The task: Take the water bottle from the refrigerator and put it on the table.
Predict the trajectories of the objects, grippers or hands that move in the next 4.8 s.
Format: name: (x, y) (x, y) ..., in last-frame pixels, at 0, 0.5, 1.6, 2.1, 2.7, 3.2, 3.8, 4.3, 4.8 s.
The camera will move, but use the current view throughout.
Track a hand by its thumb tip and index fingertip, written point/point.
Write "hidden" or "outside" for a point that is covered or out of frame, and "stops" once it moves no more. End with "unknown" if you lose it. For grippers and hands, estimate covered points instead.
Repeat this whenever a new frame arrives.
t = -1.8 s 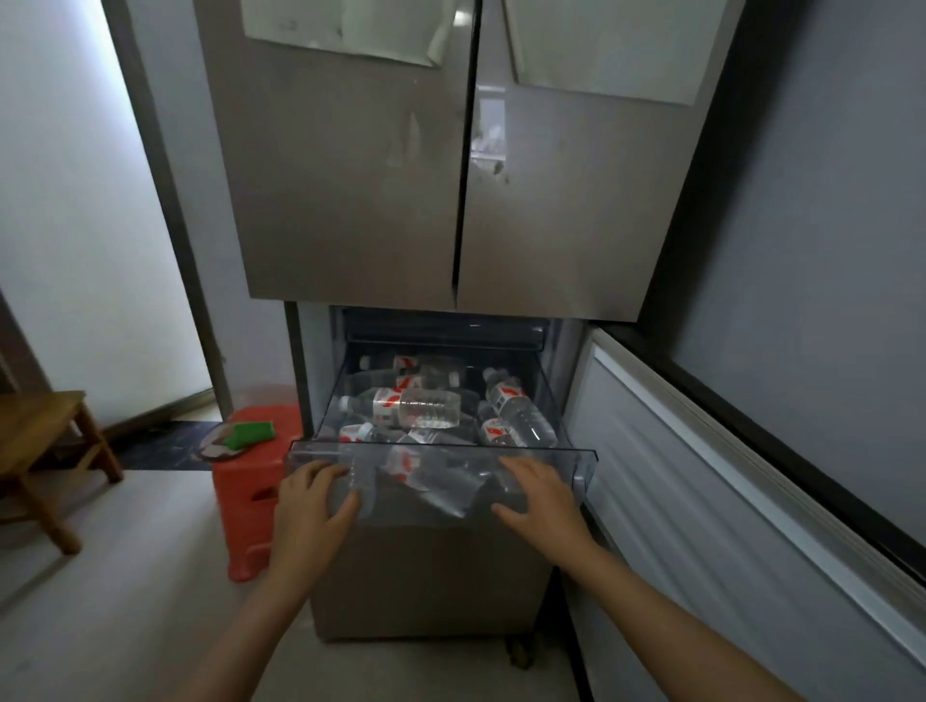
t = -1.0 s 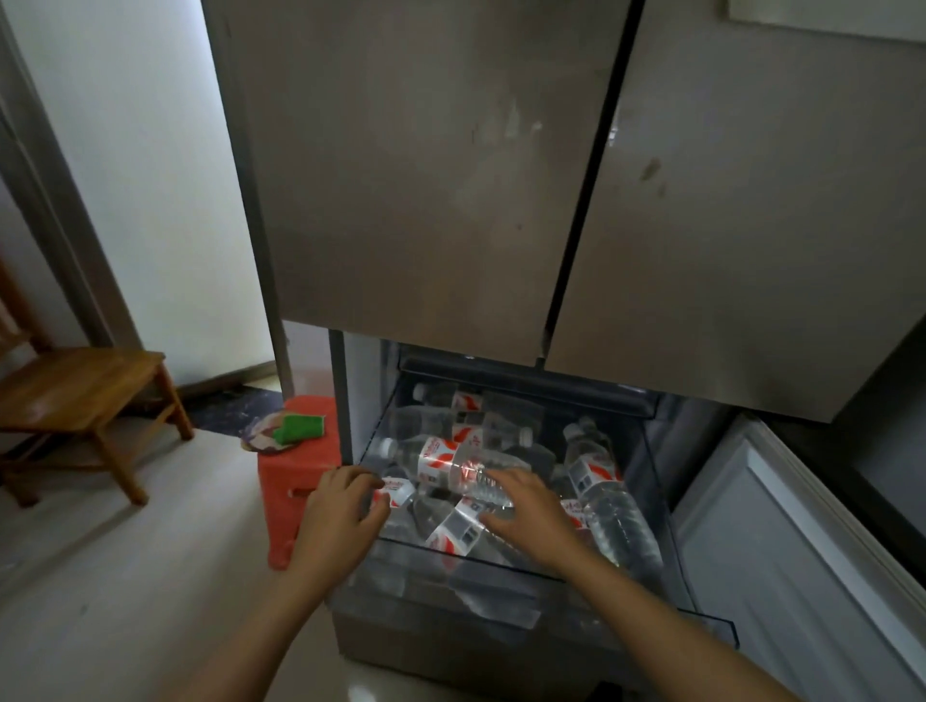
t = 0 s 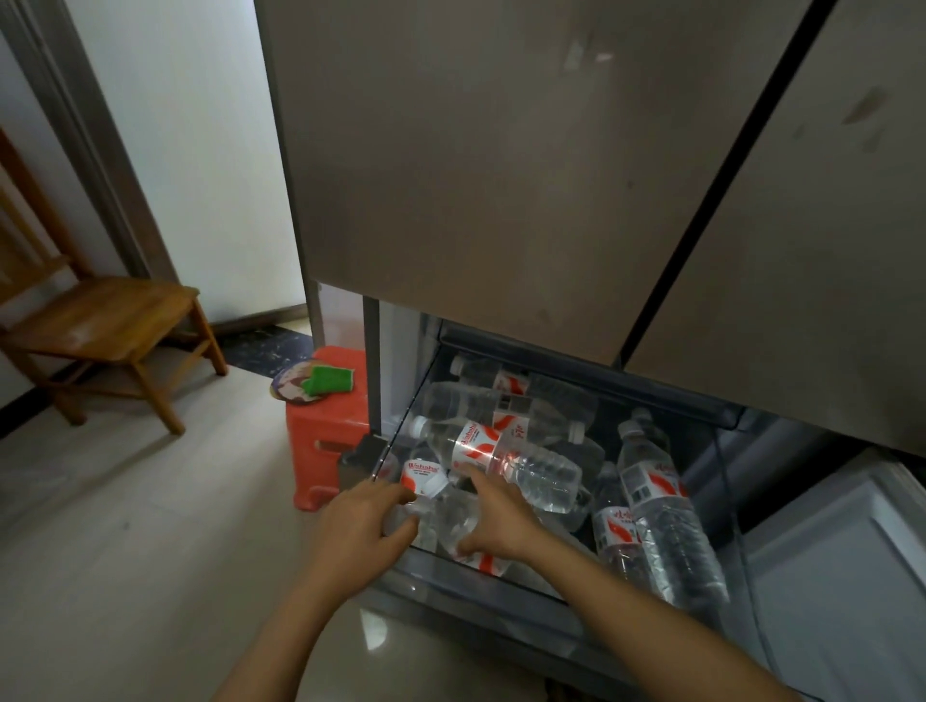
clear water bottle with red label: (499, 460) (443, 483) (389, 480) (390, 477) (381, 468) (469, 467) (116, 455) outside outside
clear water bottle with red label: hidden hidden (528, 463) (534, 470) (596, 492) (665, 519) (464, 434) (77, 641) outside
left hand: (420, 513)/(420, 497) (451, 541)/(435, 437) (417, 498)/(380, 449) (417, 493)/(380, 447) (419, 500)/(386, 442) (514, 514)/(482, 443) (131, 458)/(109, 427) outside outside
right hand: (450, 549)/(457, 457) (429, 498)/(434, 407) (452, 468)/(439, 409) (459, 475)/(431, 407) (560, 511)/(619, 435) (629, 538)/(717, 479) (425, 484)/(506, 341) (44, 695)/(23, 534) outside

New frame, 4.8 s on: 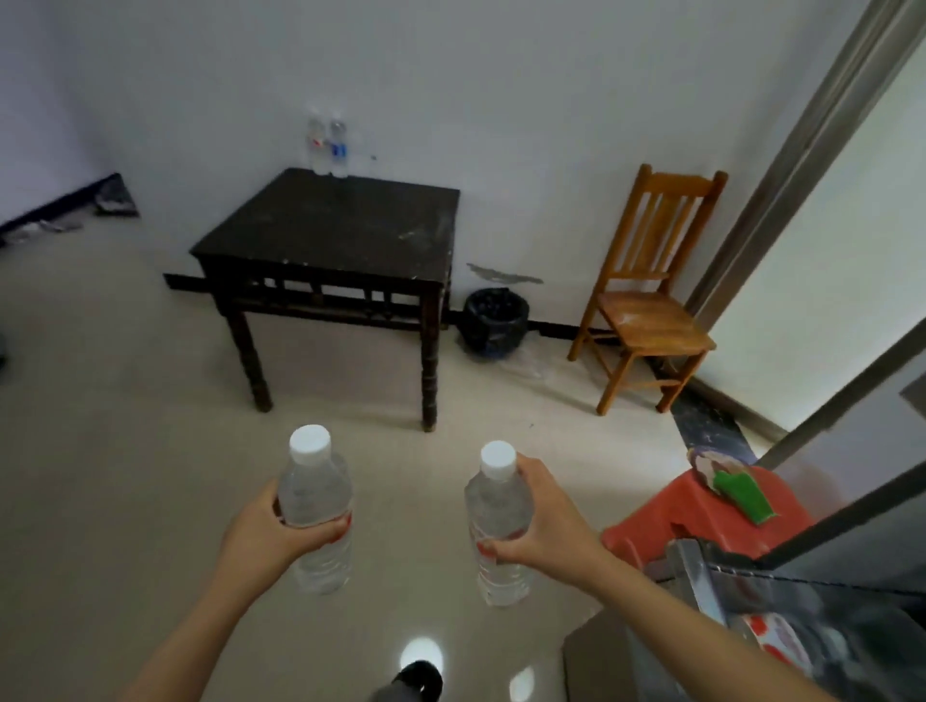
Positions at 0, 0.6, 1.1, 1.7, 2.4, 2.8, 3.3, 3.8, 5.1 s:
clear water bottle with red label: (315, 511) outside outside outside outside outside outside outside (78, 79)
clear water bottle with red label: (499, 524) (177, 603) outside outside outside outside outside outside (130, 82)
left hand: (356, 531)/(326, 493) outside outside outside outside outside outside outside (76, 74)/(91, 82)
right hand: (476, 536)/(496, 451) (168, 623)/(161, 516) outside outside outside outside outside outside (136, 94)/(149, 68)

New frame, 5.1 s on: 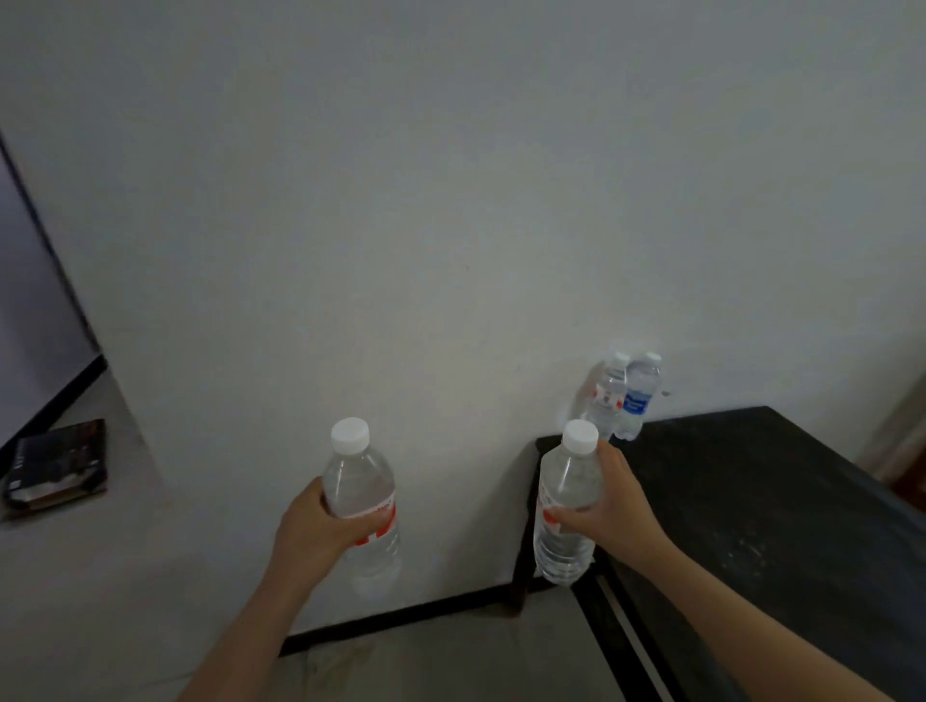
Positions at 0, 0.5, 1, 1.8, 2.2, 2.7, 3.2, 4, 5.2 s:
clear water bottle with red label: (363, 508) (465, 394) (558, 388) (705, 416) (705, 408) (676, 404) (673, 400) (667, 399) (667, 386)
clear water bottle with red label: (567, 504) (617, 437) (716, 468) (851, 486) (813, 455) (744, 413) (713, 406) (705, 401) (698, 397)
left hand: (391, 517)/(367, 489) (482, 387)/(471, 376) (570, 371)/(563, 370) (742, 403)/(713, 400) (738, 395)/(714, 392) (703, 393)/(689, 394) (704, 379)/(676, 387) (684, 361)/(684, 362) (716, 380)/(721, 363)
right hand: (544, 511)/(571, 436) (591, 422)/(628, 372) (682, 436)/(738, 398) (825, 449)/(886, 422) (796, 422)/(842, 399) (736, 388)/(765, 368) (706, 386)/(733, 366) (699, 380)/(725, 366) (770, 412)/(792, 393)

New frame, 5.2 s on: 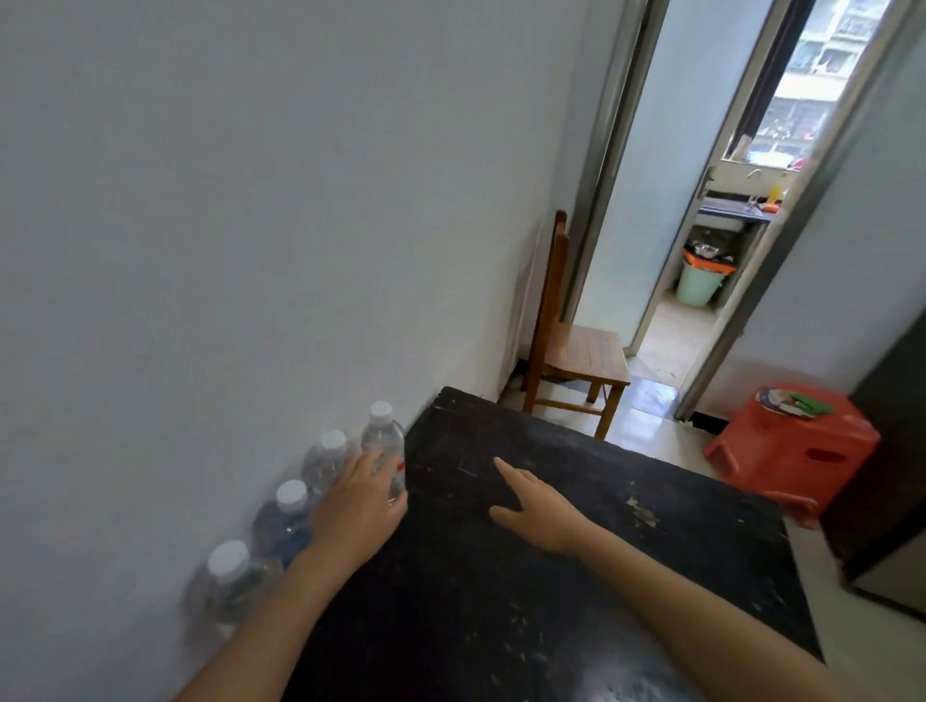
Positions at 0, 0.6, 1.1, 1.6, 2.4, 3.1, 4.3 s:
left hand: (401, 484)/(394, 444) (374, 641)/(369, 584) (326, 637)/(332, 578) outside unknown
right hand: (488, 505)/(493, 447) (599, 642)/(593, 573) outside/(590, 632) unknown

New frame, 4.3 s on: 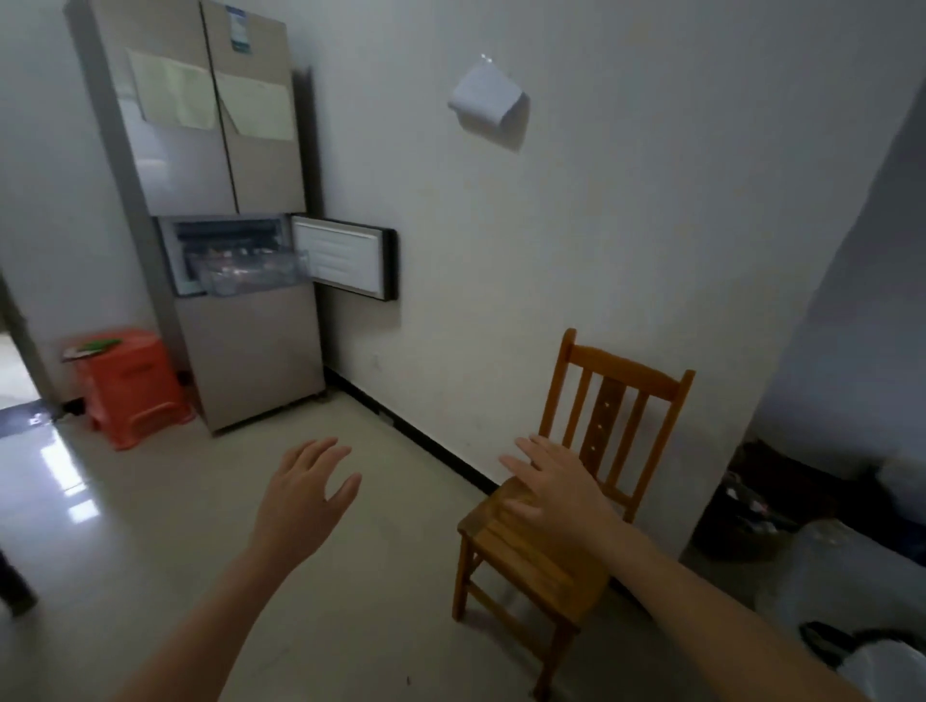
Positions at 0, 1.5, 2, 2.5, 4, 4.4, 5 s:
left hand: (359, 477)/(342, 463) (316, 316)/(301, 309) (274, 314)/(261, 303) (222, 284)/(211, 278) (228, 256)/(219, 258) (237, 252)/(233, 256) (242, 253)/(238, 260)
right hand: (496, 489)/(491, 438) (400, 332)/(393, 305) (352, 320)/(343, 298) (300, 292)/(295, 283) (274, 257)/(271, 251) (274, 255)/(272, 251) (269, 249)/(264, 244)

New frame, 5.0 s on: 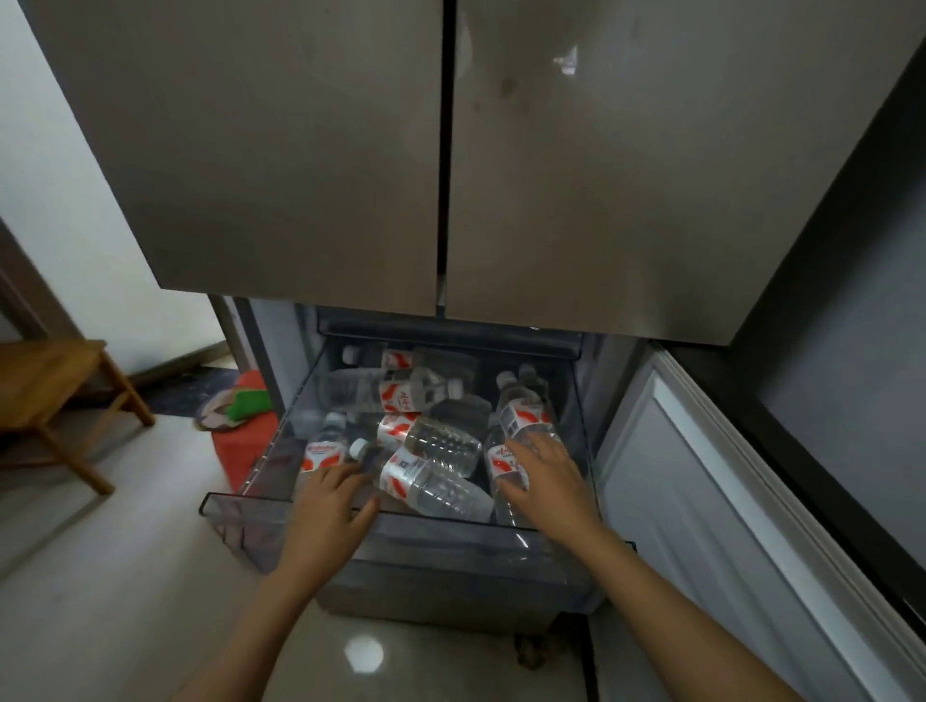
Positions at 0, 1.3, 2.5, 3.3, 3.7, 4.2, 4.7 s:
clear water bottle with red lettering: (391, 391) (388, 398) (372, 413) outside outside outside hidden
clear water bottle with red barcode label: (530, 430) (515, 458) (510, 434) (141, 365) (13, 565) outside hidden
left hand: (375, 491)/(370, 489) (401, 407)/(409, 366) (402, 433)/(376, 382) outside outside outside unknown
right hand: (497, 472)/(505, 425) (494, 465)/(520, 402) (482, 447)/(523, 361) (141, 428)/(147, 270) (2, 619)/outside outside unknown

